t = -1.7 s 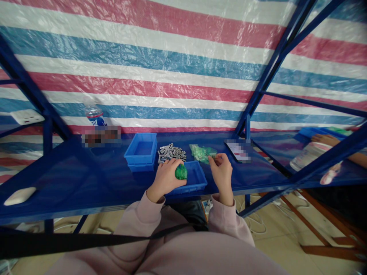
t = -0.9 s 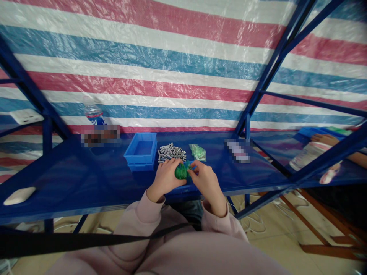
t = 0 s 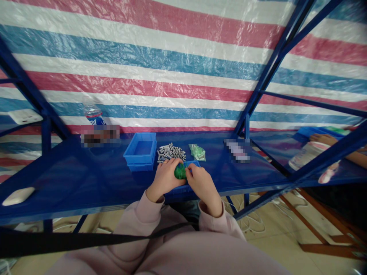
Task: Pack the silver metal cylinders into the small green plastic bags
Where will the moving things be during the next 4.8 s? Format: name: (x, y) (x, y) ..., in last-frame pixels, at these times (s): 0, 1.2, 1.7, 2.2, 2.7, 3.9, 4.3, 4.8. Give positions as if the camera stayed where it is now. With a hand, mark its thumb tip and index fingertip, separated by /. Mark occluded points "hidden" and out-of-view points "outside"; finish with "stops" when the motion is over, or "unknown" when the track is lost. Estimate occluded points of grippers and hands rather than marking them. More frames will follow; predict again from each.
small green plastic bag: hidden hidden hidden hidden hidden (201, 158) (203, 154) (192, 166)
right hand: (188, 169)/(187, 172) (190, 174)/(184, 172) (192, 170)/(184, 172) (192, 172)/(183, 172) (192, 168)/(185, 166) (204, 160)/(202, 160) (207, 156)/(209, 151) (197, 164)/(195, 163)

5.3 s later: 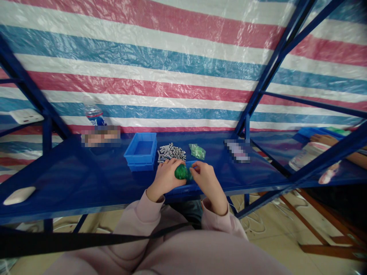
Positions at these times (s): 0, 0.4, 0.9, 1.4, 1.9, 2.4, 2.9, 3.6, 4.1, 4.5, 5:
small green plastic bag: hidden hidden hidden hidden hidden (200, 154) (204, 160) (207, 163) (219, 165) (201, 161) (197, 165)
left hand: (184, 181)/(186, 166) (184, 180)/(186, 166) (185, 181)/(186, 165) (192, 180)/(189, 164) stops
right hand: (192, 168)/(189, 169) (190, 169)/(189, 168) (190, 167)/(189, 162) (191, 165)/(189, 160) (201, 156)/(196, 156) (199, 163)/(196, 154) (204, 163)/(203, 158) (208, 165)/(208, 165) (221, 162)/(220, 160) (208, 157)/(206, 152) (202, 159)/(199, 156)

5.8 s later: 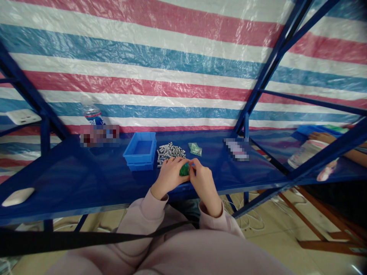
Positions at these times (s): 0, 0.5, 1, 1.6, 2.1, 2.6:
small green plastic bag: hidden hidden (196, 151) (202, 159) (204, 158) (199, 158)
right hand: (193, 168)/(189, 165) (195, 168)/(190, 164) (199, 157)/(195, 148) (206, 158)/(203, 156) (202, 161)/(205, 152) (202, 156)/(204, 155)

